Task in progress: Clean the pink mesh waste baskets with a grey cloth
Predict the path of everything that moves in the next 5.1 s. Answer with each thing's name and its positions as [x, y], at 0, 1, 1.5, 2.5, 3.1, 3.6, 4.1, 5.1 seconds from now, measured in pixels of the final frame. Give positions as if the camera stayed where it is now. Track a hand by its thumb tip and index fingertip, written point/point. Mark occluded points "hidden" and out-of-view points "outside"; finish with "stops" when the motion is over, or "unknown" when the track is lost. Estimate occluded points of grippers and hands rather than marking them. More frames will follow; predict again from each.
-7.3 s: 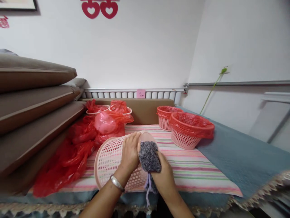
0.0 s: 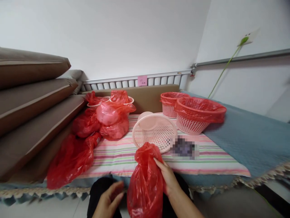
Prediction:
pink mesh waste basket: [155, 132] [155, 132] [155, 132] [155, 132] [155, 132] [153, 126] [147, 169] [135, 192]
red plastic bag: [146, 182] [131, 165] [130, 183] [138, 186] [154, 152] [150, 144] [144, 182] [133, 188]
left hand: [125, 193]/[125, 182] [99, 169]/[97, 164] [106, 187]/[106, 170] [111, 178]/[116, 178] [127, 138]/[130, 130] [133, 129]/[134, 128] [110, 155]/[114, 149] [105, 171]/[108, 171]

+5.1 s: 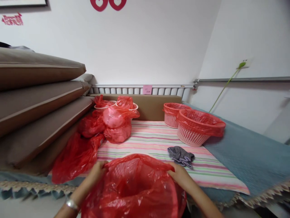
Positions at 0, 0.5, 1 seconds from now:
red plastic bag: [135, 188] [138, 176] [140, 184]
right hand: [169, 170]/[163, 165] [161, 157]/[158, 160] [170, 191]/[169, 194]

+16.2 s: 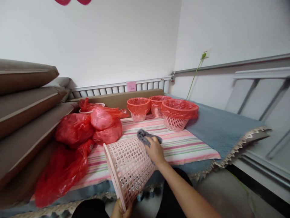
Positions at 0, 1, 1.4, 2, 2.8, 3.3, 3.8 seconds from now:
grey cloth: [148, 137] [122, 155] [150, 139] [130, 151] [118, 156] [150, 136] [119, 156]
pink mesh waste basket: [130, 167] [139, 162] [131, 168] [132, 164] [132, 164] [133, 165] [140, 159]
left hand: [135, 199]/[135, 185] [127, 179]/[121, 168] [128, 180]/[118, 167] [135, 185]/[128, 169] unknown
right hand: [146, 147]/[143, 138] [128, 167]/[121, 154] [148, 147]/[146, 138] [134, 162]/[128, 150] [121, 168]/[115, 156] [149, 144]/[147, 136] [121, 171]/[114, 157]

